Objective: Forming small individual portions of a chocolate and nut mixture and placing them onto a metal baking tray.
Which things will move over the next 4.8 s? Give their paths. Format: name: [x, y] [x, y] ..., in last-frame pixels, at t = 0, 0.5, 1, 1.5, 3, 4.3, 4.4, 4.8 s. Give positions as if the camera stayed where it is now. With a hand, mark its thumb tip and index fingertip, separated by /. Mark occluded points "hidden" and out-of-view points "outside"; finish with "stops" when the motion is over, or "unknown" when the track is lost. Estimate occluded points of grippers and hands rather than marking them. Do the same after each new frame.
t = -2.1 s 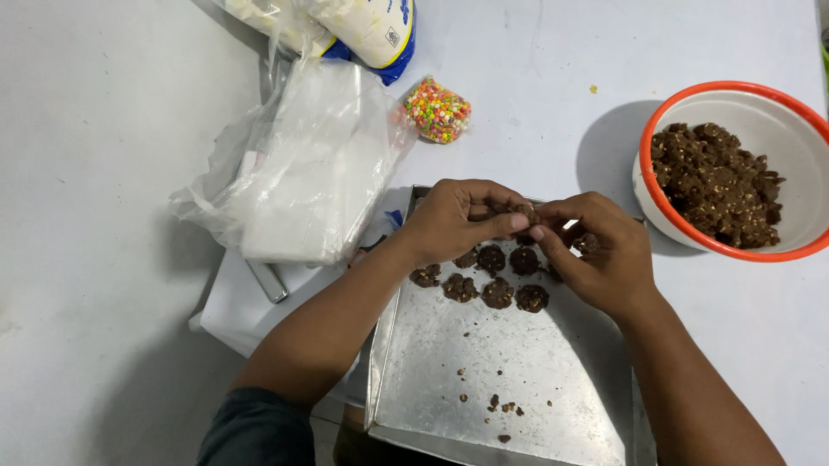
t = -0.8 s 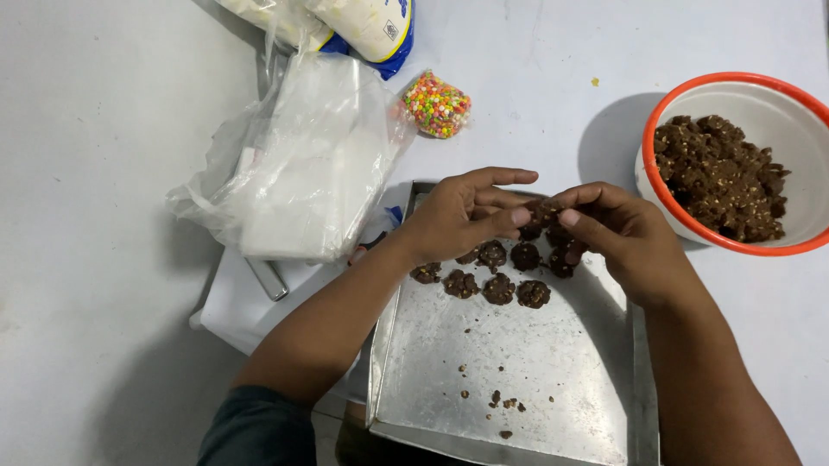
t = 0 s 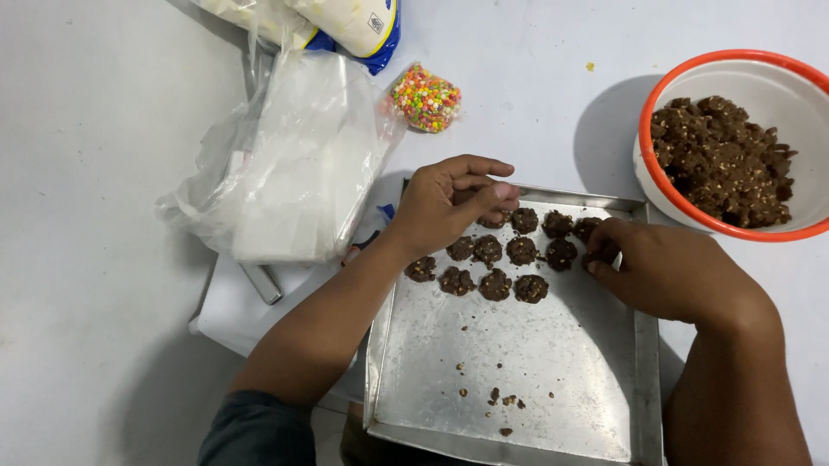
left hand: [503, 193]/[511, 175] [504, 192]/[511, 177] [503, 193]/[511, 176] [507, 205]/[518, 183] [528, 262]/[524, 226] [515, 235]/[515, 209] stops
right hand: [594, 271]/[598, 259] [627, 258]/[622, 247] [617, 270]/[601, 252] [595, 250]/[597, 243] [743, 151]/[732, 159] unknown

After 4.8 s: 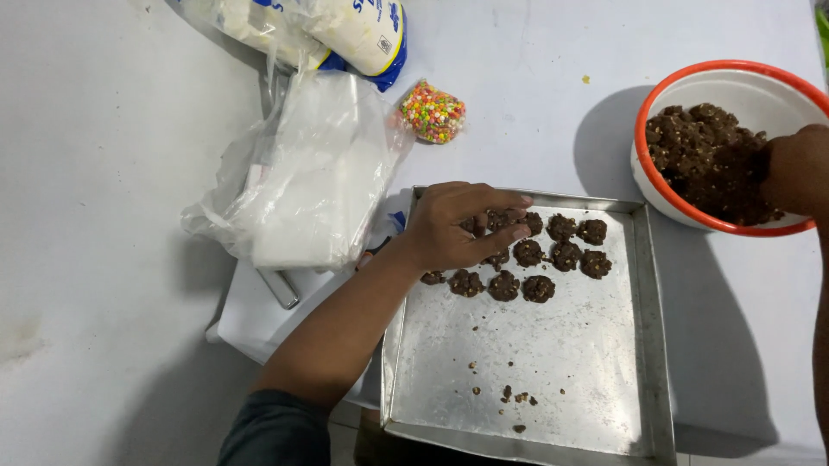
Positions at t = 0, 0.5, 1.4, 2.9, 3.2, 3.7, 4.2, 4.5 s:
left hand: [524, 230]/[524, 206] [529, 232]/[529, 209] [532, 237]/[531, 218] [531, 234]/[532, 214] [532, 234]/[533, 214] [533, 239]/[533, 219] stops
right hand: [766, 183]/[778, 171] [742, 135]/[756, 121] [745, 131]/[759, 125] [744, 134]/[769, 122] [706, 128]/[720, 105] [666, 122]/[685, 115] [654, 123]/[683, 121] [656, 121]/[677, 131]

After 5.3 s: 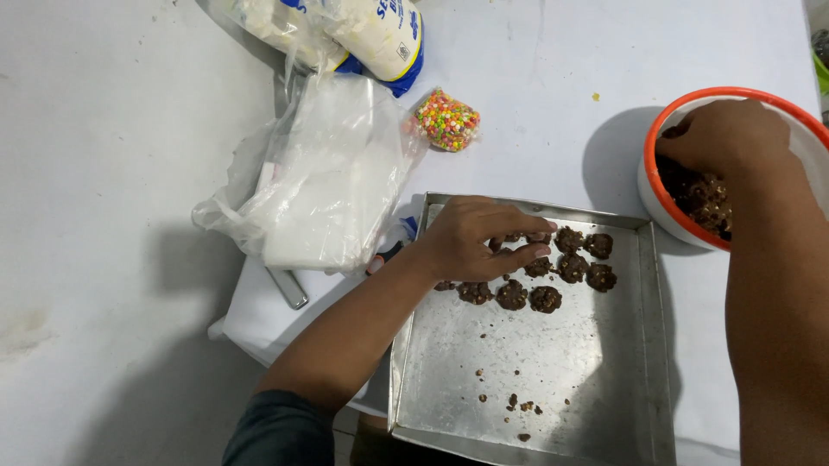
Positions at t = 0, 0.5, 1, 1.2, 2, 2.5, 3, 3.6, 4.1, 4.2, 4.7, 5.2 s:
chocolate nut cluster: hidden hidden hidden hidden hidden hidden hidden [743, 170] [702, 134] [649, 154] [557, 219] [547, 220]
left hand: [546, 252]/[548, 234] [544, 250]/[550, 235] [542, 249]/[547, 233] [540, 248]/[546, 232] [539, 248]/[546, 234] [540, 249]/[544, 237] [540, 244]/[547, 234] [541, 244]/[548, 234] [540, 241]/[544, 220] [534, 233]/[538, 208] [539, 239]/[542, 199] [541, 231]/[545, 207]
right hand: [662, 141]/[686, 164] [665, 139]/[693, 167] [679, 136]/[700, 160] [672, 137]/[695, 160] [707, 132]/[719, 128] [712, 165]/[719, 141] [728, 171]/[730, 146] [729, 174]/[734, 160] [698, 142]/[699, 124] [651, 167]/[643, 146] [566, 233]/[566, 210] [564, 232]/[551, 202]

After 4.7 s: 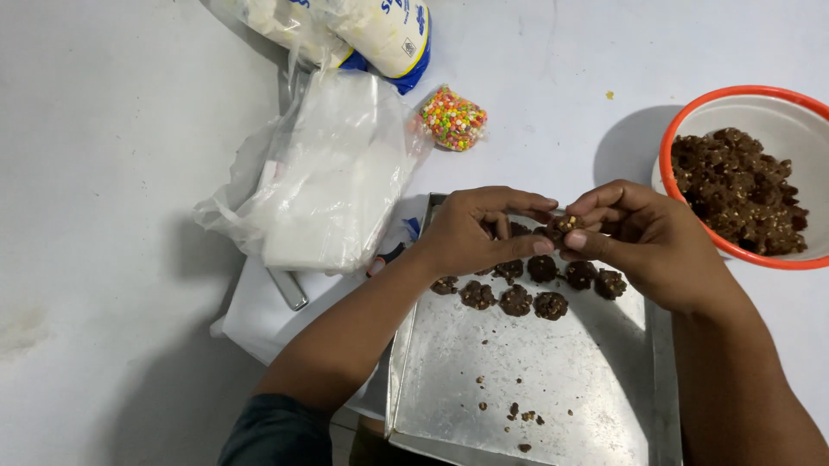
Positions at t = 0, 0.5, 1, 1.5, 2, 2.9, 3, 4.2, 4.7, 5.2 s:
chocolate nut cluster: [563, 228] [553, 229] [553, 227] [556, 222] [584, 221] [794, 161] [826, 151] [700, 171] [553, 243] [550, 242]
left hand: [544, 249]/[549, 206] [546, 240]/[551, 216] [546, 239]/[549, 215] [542, 233]/[548, 205] [548, 259]/[551, 203] [545, 248]/[554, 204] [545, 248]/[555, 206] [551, 255]/[559, 216] [554, 270]/[557, 225] [557, 267]/[557, 227]
right hand: [574, 242]/[574, 218] [571, 241]/[559, 209] [576, 228]/[554, 201] [577, 224]/[550, 210] [600, 227]/[580, 212] outside outside [719, 166]/[705, 143] [567, 236]/[549, 217] [565, 240]/[546, 215]

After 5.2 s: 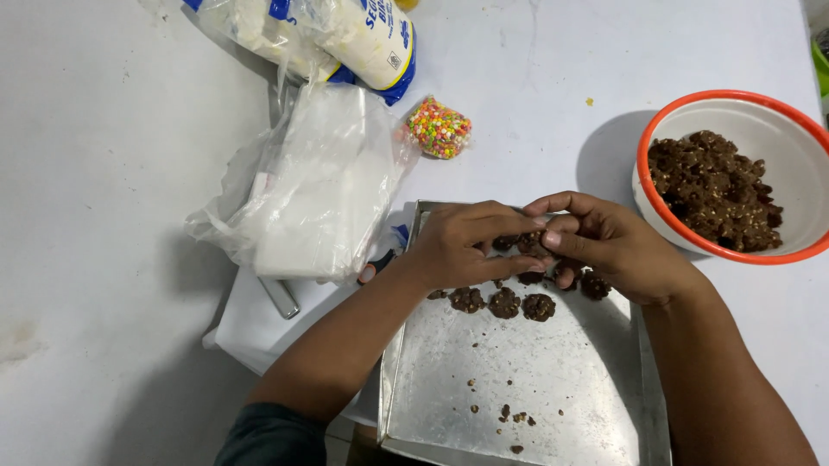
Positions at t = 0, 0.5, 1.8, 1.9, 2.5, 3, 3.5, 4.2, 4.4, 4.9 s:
chocolate nut cluster: [534, 243] [748, 146] [750, 158] [753, 158] [713, 158] [551, 244] [547, 245] [547, 235] [548, 237] [560, 235]
left hand: [540, 267]/[538, 228] [534, 262]/[538, 217] outside outside [574, 259]/[585, 213] [559, 268]/[560, 224] [559, 258]/[559, 228] [551, 241]/[554, 217] [557, 250]/[558, 221] [552, 242]/[559, 224]
right hand: [548, 241]/[529, 218] [756, 139]/[748, 120] [764, 149]/[755, 135] [769, 149]/[759, 135] [728, 150]/[721, 134] [569, 233]/[552, 218] [563, 232]/[543, 216] [572, 246]/[552, 208] [577, 245]/[557, 209] [576, 236]/[556, 212]

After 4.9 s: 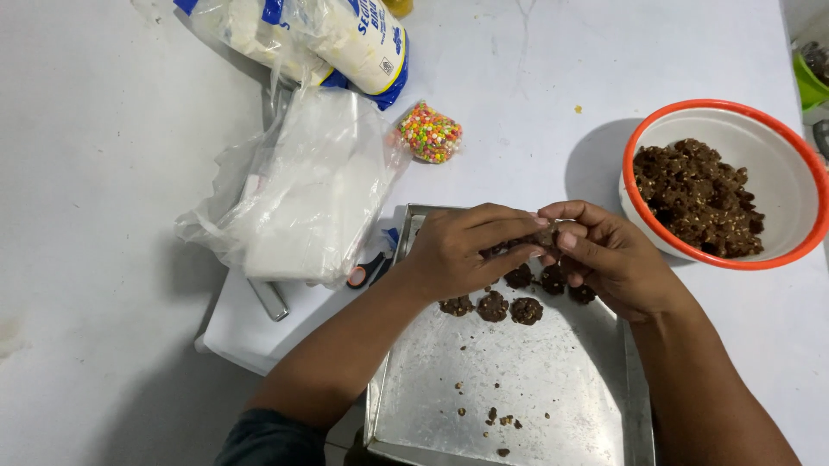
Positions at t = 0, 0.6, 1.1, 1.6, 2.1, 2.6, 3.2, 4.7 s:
chocolate nut cluster: [547, 237] [543, 233] [543, 225] [540, 225] [538, 227] [536, 223] stops
left hand: [538, 243]/[545, 225] [531, 241]/[539, 217] [535, 240]/[534, 207] [528, 232]/[528, 218] [530, 234]/[527, 222] [525, 231]/[525, 221] [532, 235]/[525, 215] [527, 235]/[528, 212]
right hand: [563, 238]/[544, 214] [556, 233]/[537, 221] [551, 237]/[545, 219] [546, 240]/[544, 221] [541, 243]/[540, 223] [541, 243]/[538, 220] [552, 235]/[548, 213] [549, 238]/[543, 215]

